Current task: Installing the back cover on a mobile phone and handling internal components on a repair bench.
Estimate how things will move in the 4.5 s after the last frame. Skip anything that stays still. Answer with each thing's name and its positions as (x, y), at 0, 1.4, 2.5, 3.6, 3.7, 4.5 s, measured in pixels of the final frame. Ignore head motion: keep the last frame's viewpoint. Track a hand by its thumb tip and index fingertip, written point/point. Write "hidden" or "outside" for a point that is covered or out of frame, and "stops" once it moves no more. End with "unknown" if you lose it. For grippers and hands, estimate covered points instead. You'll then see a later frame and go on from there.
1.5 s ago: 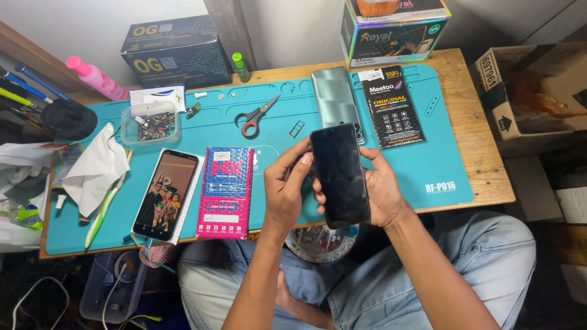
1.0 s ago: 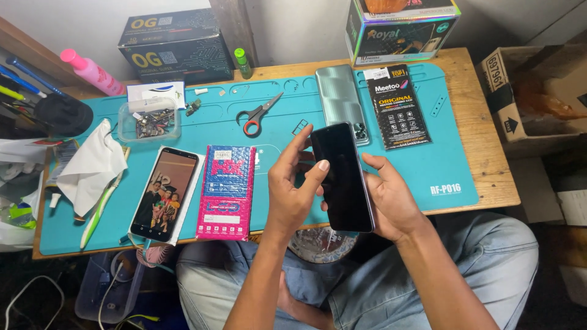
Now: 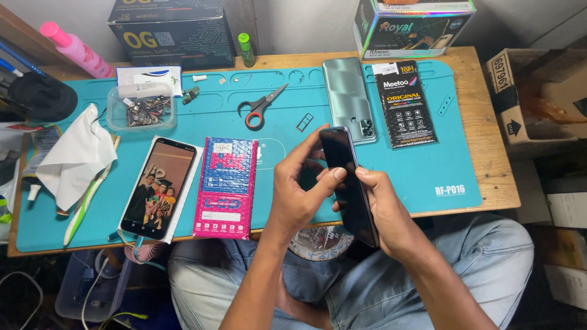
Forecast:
black smartphone body: (349, 186) (357, 190) (358, 186) (374, 173) (374, 173) (368, 179)
left hand: (341, 171)/(326, 128) (322, 158)/(333, 135) (323, 164)/(330, 139) (364, 171)/(356, 121) (363, 168)/(357, 121) (349, 138)/(359, 128)
right hand: (362, 173)/(333, 169) (372, 155)/(339, 177) (386, 146)/(351, 161) (372, 151)/(372, 114) (373, 152)/(373, 114) (342, 185)/(359, 120)

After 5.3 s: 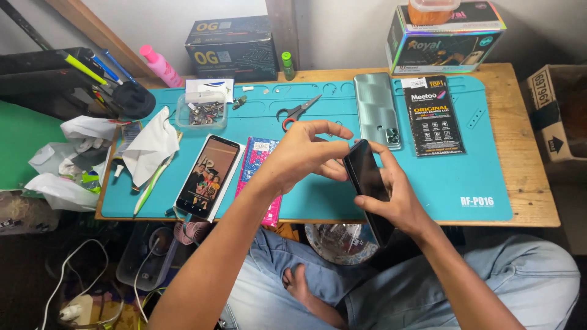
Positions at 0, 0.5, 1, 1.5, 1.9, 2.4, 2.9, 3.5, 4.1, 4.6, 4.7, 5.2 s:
black smartphone body: (370, 188) (410, 161) (410, 173) (410, 175) (403, 172) (429, 172) (435, 173) (430, 189) (418, 193) (392, 199) stops
purple phone back cover: hidden (398, 158) (391, 167) (386, 165) (346, 150) (319, 161) (324, 165) (320, 170) (317, 169) (315, 151) stops
left hand: (351, 150)/(352, 141) (411, 200)/(392, 158) (410, 209)/(385, 163) (396, 207)/(378, 165) (343, 179)/(343, 154) (300, 181)/(320, 178) (316, 190)/(316, 172) (308, 188)/(298, 175) (307, 185)/(296, 174) (366, 173)/(370, 178) stops
right hand: (354, 198)/(361, 141) (419, 135)/(372, 139) (415, 149)/(376, 144) (423, 153)/(396, 148) (412, 158)/(399, 144) (424, 163)/(440, 140) (431, 165)/(438, 142) (437, 180)/(408, 147) (422, 180)/(393, 152) (390, 187)/(380, 150) (388, 186)/(382, 147) (387, 188)/(388, 141)

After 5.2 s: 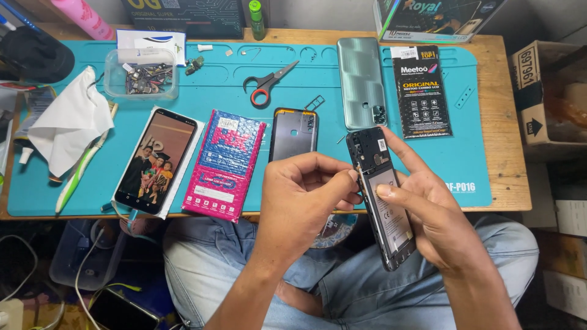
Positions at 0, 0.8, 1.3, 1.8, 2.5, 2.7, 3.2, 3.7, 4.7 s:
left hand: (355, 172)/(357, 174) (354, 176)/(356, 179) (356, 178)/(355, 182) (354, 178)/(356, 183) (353, 180)/(353, 182) (356, 184)/(355, 184) stops
right hand: (379, 188)/(378, 127) (379, 190)/(386, 123) (379, 193)/(382, 125) (378, 194)/(381, 127) (377, 194)/(372, 134) (376, 193)/(373, 133) (376, 190)/(377, 129) (377, 190)/(394, 120) (375, 191)/(374, 130)

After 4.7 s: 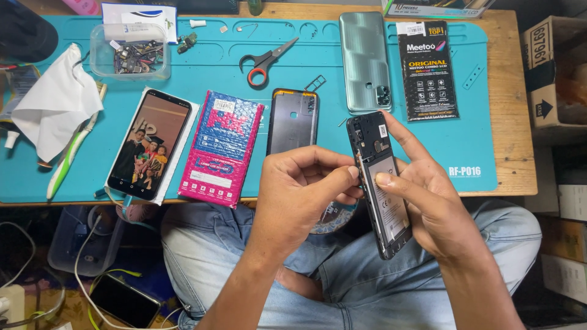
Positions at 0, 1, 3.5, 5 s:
black smartphone body: (380, 184) (380, 182) (432, 197) (402, 159)
yellow glue tube: (18, 93) (18, 93) (316, 189) (386, 166)
small white glue cap: (11, 139) (11, 139) (285, 201) hidden
left hand: (359, 169)/(358, 168) (363, 174)/(361, 175) (272, 205)/(270, 210) (384, 184)/(362, 192)
right hand: (379, 176)/(379, 112) (375, 176)/(387, 112) (456, 168)/(419, 128) (409, 144)/(408, 100)

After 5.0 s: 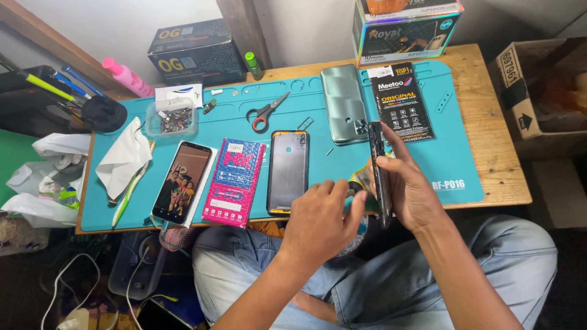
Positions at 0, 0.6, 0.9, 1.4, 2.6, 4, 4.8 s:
black smartphone body: (380, 174) (377, 174) (380, 171) (390, 177) (394, 185) (364, 184) (358, 189)
yellow glue tube: (363, 181) (363, 185) (361, 184) (367, 181) (301, 188) (289, 175) (296, 171)
left hand: (360, 195)/(344, 203) (351, 200)/(339, 214) (285, 181)/(279, 202) (356, 175)/(350, 170) (289, 181)/(290, 170) (275, 172)/(274, 163) (293, 180)/(291, 171)
right hand: (379, 160)/(379, 125) (377, 158)/(375, 126) (379, 154)/(373, 125) (391, 157)/(369, 123) (403, 163)/(379, 140) (363, 167)/(359, 133) (355, 170)/(356, 136)

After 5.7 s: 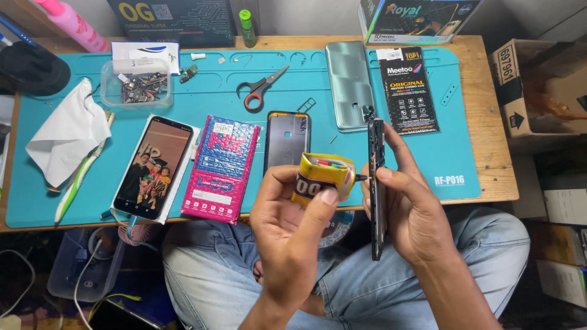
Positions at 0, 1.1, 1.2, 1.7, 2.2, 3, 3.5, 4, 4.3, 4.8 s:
left hand: (328, 192)/(317, 174) (332, 190)/(304, 168) (333, 189)/(305, 168) (340, 194)/(312, 174) (340, 193)/(311, 172) (328, 186)/(302, 165) (327, 188)/(303, 166) (339, 196)/(307, 171) stops
right hand: (381, 171)/(380, 123) (374, 174)/(380, 121) (374, 174)/(380, 120) (373, 175)/(389, 118) (374, 176)/(388, 119) (373, 179)/(379, 121) (376, 184)/(374, 122) stops

